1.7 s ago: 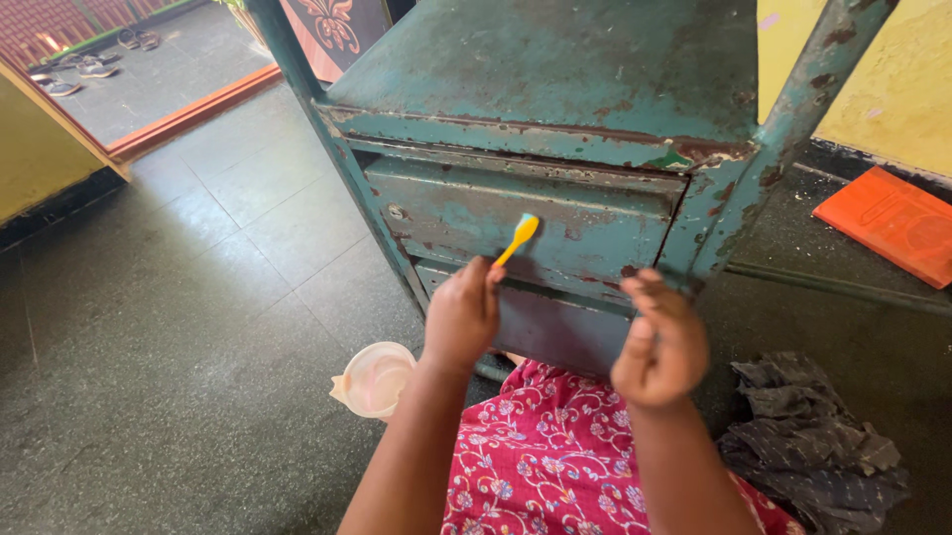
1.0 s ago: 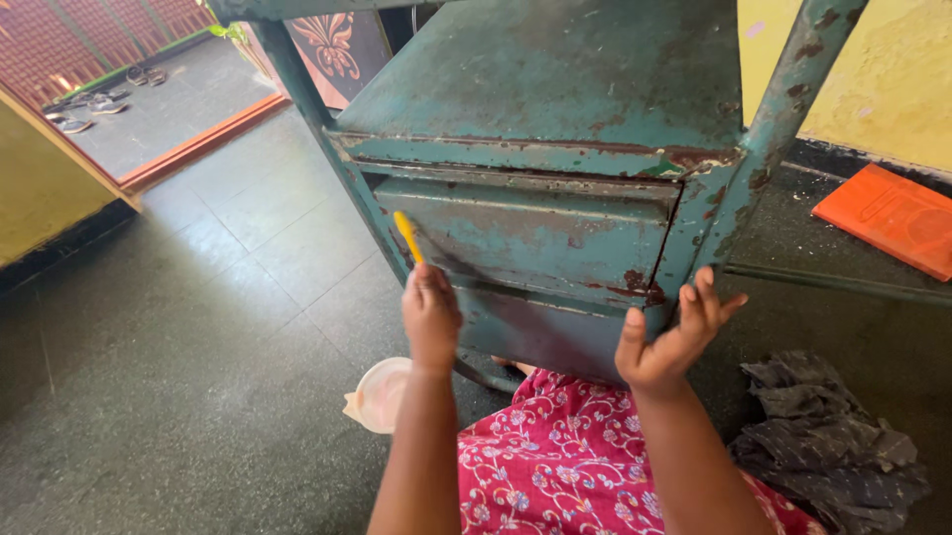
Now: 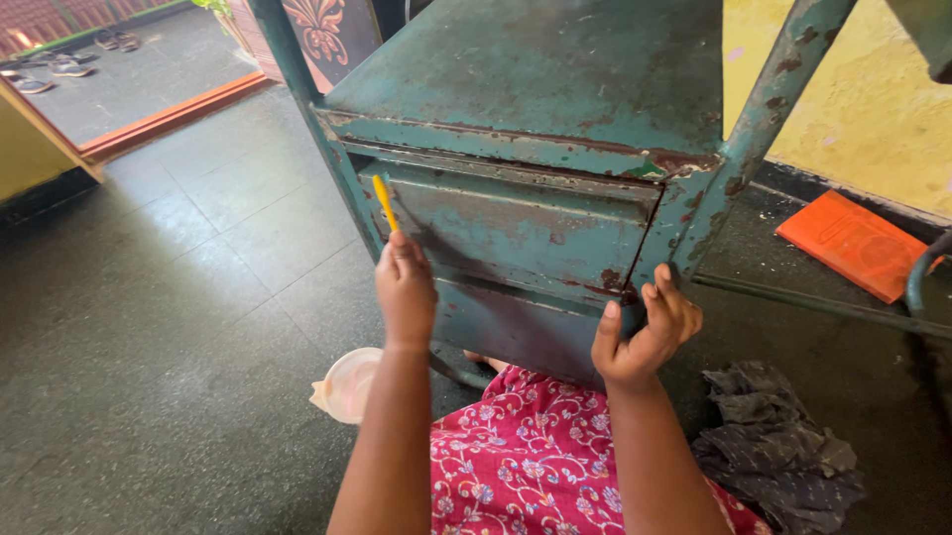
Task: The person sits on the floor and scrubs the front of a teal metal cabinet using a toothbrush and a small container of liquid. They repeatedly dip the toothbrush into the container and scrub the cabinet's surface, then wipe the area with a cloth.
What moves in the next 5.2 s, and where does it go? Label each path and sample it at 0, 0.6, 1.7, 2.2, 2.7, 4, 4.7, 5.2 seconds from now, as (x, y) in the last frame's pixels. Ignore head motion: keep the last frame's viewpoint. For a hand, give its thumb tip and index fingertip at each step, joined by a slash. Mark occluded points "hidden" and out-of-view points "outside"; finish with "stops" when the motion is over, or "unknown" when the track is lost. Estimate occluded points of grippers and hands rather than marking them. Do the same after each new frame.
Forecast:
yellow and pink toothbrush: (393, 223) (390, 254) (389, 257) (382, 263) (381, 382) (371, 367) (365, 200) (342, 172)
left hand: (401, 240)/(425, 264) (391, 264)/(416, 283) (395, 269)/(419, 288) (388, 277)/(409, 296) (372, 377)/(385, 368) (333, 401)/(318, 390) (357, 396)/(334, 386) (389, 367)/(361, 352)
right hand: (615, 307)/(651, 287) (619, 307)/(646, 288) (619, 306)/(639, 290) (618, 305)/(635, 289) (436, 380)/(434, 343) (380, 359)/(381, 359) (419, 243)/(375, 209) (404, 218)/(360, 187)

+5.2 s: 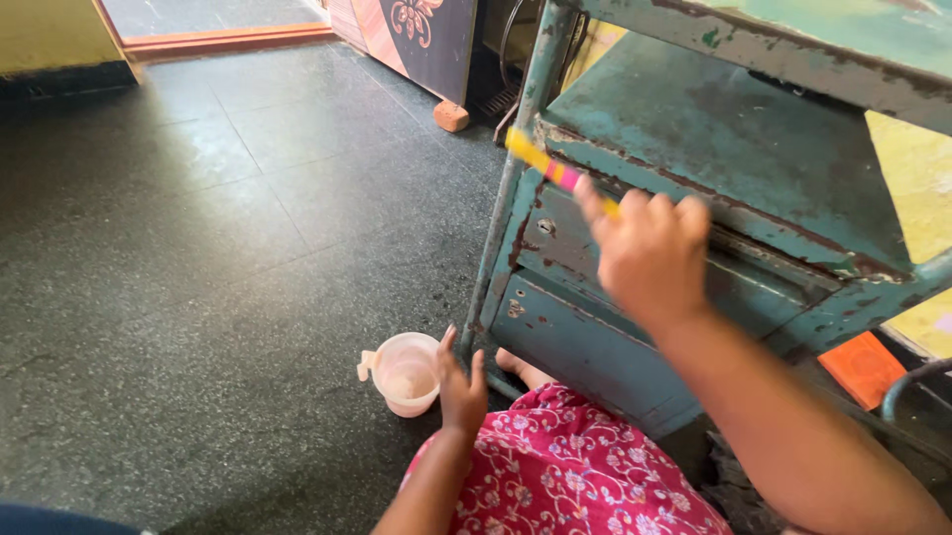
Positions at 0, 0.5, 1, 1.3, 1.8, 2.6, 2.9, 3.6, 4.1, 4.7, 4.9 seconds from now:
yellow and pink toothbrush: (567, 178) (592, 96) (595, 119) (537, 278) (532, 301) (580, 266) (485, 342) (440, 330) (515, 298) (489, 343) (505, 326)
left hand: (476, 353)/(448, 331) (462, 275)/(486, 283) (472, 288)/(481, 296) (472, 289)/(481, 293) (470, 296)/(478, 295) (475, 298)/(478, 292) (440, 322)/(433, 310) (377, 356)/(361, 342) (436, 343)/(426, 328) (451, 350)/(453, 342) (446, 349)/(462, 339)
right hand: (609, 235)/(580, 196) (639, 166)/(609, 120) (637, 186)/(608, 144) (571, 295)/(547, 264) (567, 317)/(541, 284) (625, 307)/(592, 271) (505, 364)/(494, 344) (454, 344)/(455, 340) (527, 328)/(527, 314) (506, 351)/(510, 349) (520, 345)/(524, 347)

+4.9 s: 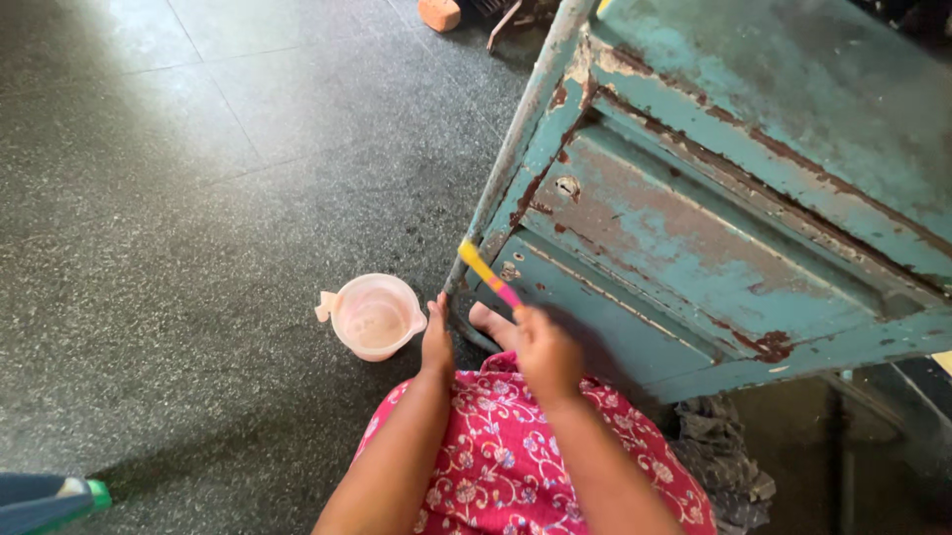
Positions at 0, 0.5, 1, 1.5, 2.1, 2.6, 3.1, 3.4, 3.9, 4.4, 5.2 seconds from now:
yellow and pink toothbrush: (506, 293) (555, 276) (568, 305) (597, 350) (813, 378) (910, 370) outside (895, 411) (870, 402) (817, 444) (746, 402)
left hand: (430, 303)/(448, 290) (434, 301)/(446, 290) (438, 304)/(446, 293) (446, 310)/(451, 295) (675, 391)/(673, 327) (717, 374)/(767, 296) (710, 392)/(754, 318) (707, 369)/(723, 303) (700, 354)/(719, 292) (696, 399)/(705, 334) (521, 322)/(527, 318)
right hand: (522, 317)/(525, 317) (567, 310)/(569, 312) (579, 328)/(584, 337) (614, 375)/(617, 384) (793, 410)/(772, 413) (889, 409)/(851, 400) outside (913, 437)/(913, 422) (884, 420)/(892, 395) (837, 460)/(845, 430) (752, 437)/(763, 418)

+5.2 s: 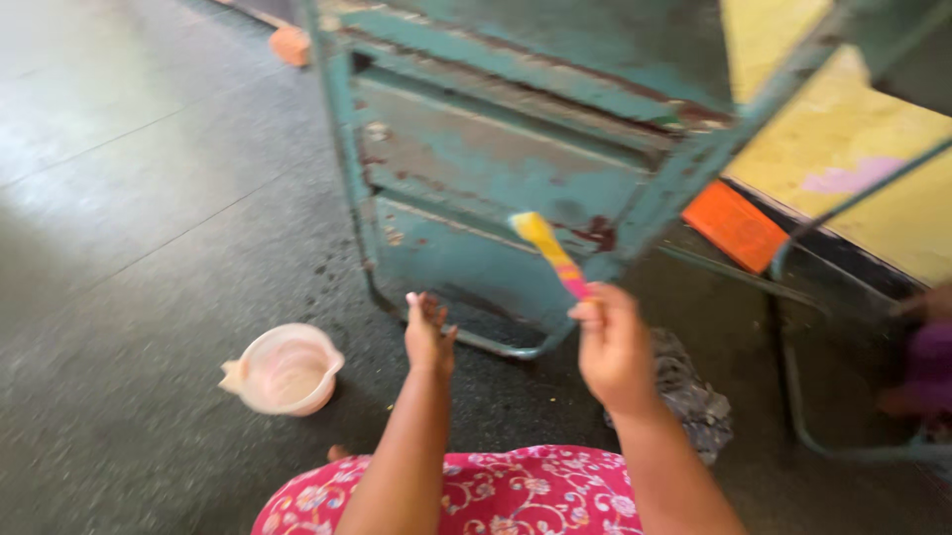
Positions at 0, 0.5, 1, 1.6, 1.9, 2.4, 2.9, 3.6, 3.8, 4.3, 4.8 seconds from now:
yellow and pink toothbrush: (571, 278) (285, 356) (326, 381) (469, 361) (462, 355) (477, 264) (462, 237) (529, 266) (596, 295) (535, 304) (543, 307)
small translucent plastic jug: (287, 370) (287, 370) (287, 370) (451, 345) stops
left hand: (411, 299)/(426, 296) (404, 303)/(431, 295) (460, 315)/(469, 317) (451, 372)/(438, 361) (412, 345)/(411, 341) (382, 292)/(400, 294) (356, 290)/(394, 284) (356, 291)/(393, 283) (357, 292)/(391, 283) (360, 288)/(392, 281) (380, 283)/(406, 278)
right hand: (585, 307)/(589, 287) (300, 375)/(302, 364) (335, 384)/(339, 381) (474, 378)/(478, 357) (462, 358)/(466, 352) (495, 295)/(483, 274) (485, 262)/(470, 242) (557, 298)/(540, 266) (605, 321)/(598, 291) (530, 317)/(521, 318) (526, 329)/(513, 326)

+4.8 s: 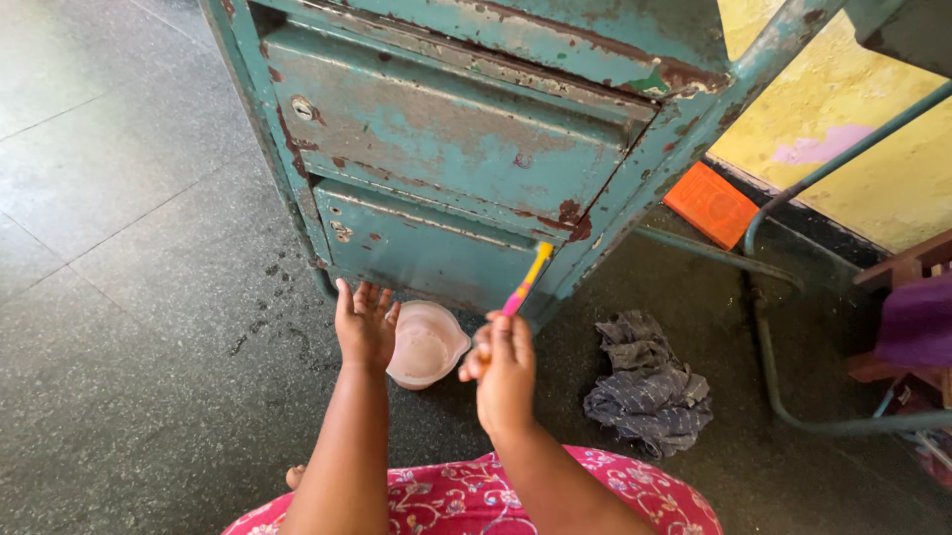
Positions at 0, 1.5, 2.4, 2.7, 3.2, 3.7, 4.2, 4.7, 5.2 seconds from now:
yellow and pink toothbrush: (515, 300) (551, 287) (526, 316) (408, 313) (442, 337) (453, 346) (437, 347) (463, 295) (438, 269)
left hand: (337, 284)/(369, 276) (536, 300)/(534, 304) (514, 327)/(519, 325) (383, 297)/(395, 292) (428, 321)/(443, 325) (434, 334)/(459, 339) (411, 313)/(409, 335) (372, 289)/(382, 297) (336, 293)/(371, 293)
right hand: (497, 325)/(483, 322) (561, 299)/(597, 277) (557, 304)/(584, 282) (475, 337)/(480, 320) (484, 348)/(470, 332) (470, 360)/(451, 345) (444, 352)/(445, 337) (483, 306)/(481, 300) (466, 295)/(457, 281)

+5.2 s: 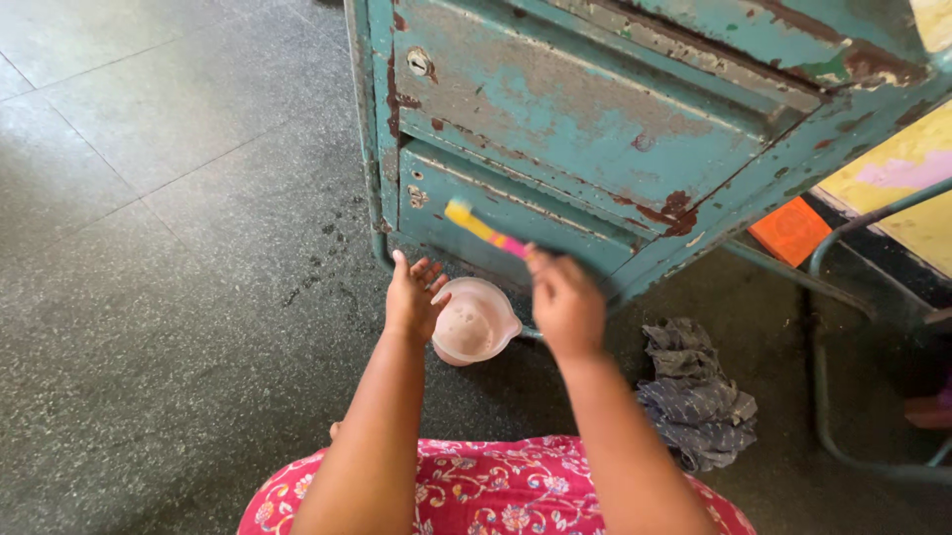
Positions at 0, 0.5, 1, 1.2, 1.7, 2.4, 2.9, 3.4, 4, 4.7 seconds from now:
yellow and pink toothbrush: (510, 245) (465, 264) (447, 244) (457, 214) (471, 231) (489, 221) (481, 260) (522, 254) (542, 261) (494, 332)
left hand: (396, 255)/(427, 261) (395, 253)/(431, 255) (386, 255)/(428, 252) (384, 256)/(425, 251) (376, 254)/(416, 248) (367, 253)/(420, 240) (379, 252)/(418, 242) (500, 253)/(468, 196) (476, 241)/(454, 192) (470, 238)/(458, 194)
right hand: (535, 276)/(528, 261) (490, 283)/(474, 254) (473, 271)/(461, 242) (480, 261)/(469, 230) (495, 264)/(480, 233) (504, 259)/(498, 240) (500, 271)/(495, 255) (540, 271)/(539, 245) (563, 293)/(555, 268) (499, 332)/(504, 336)

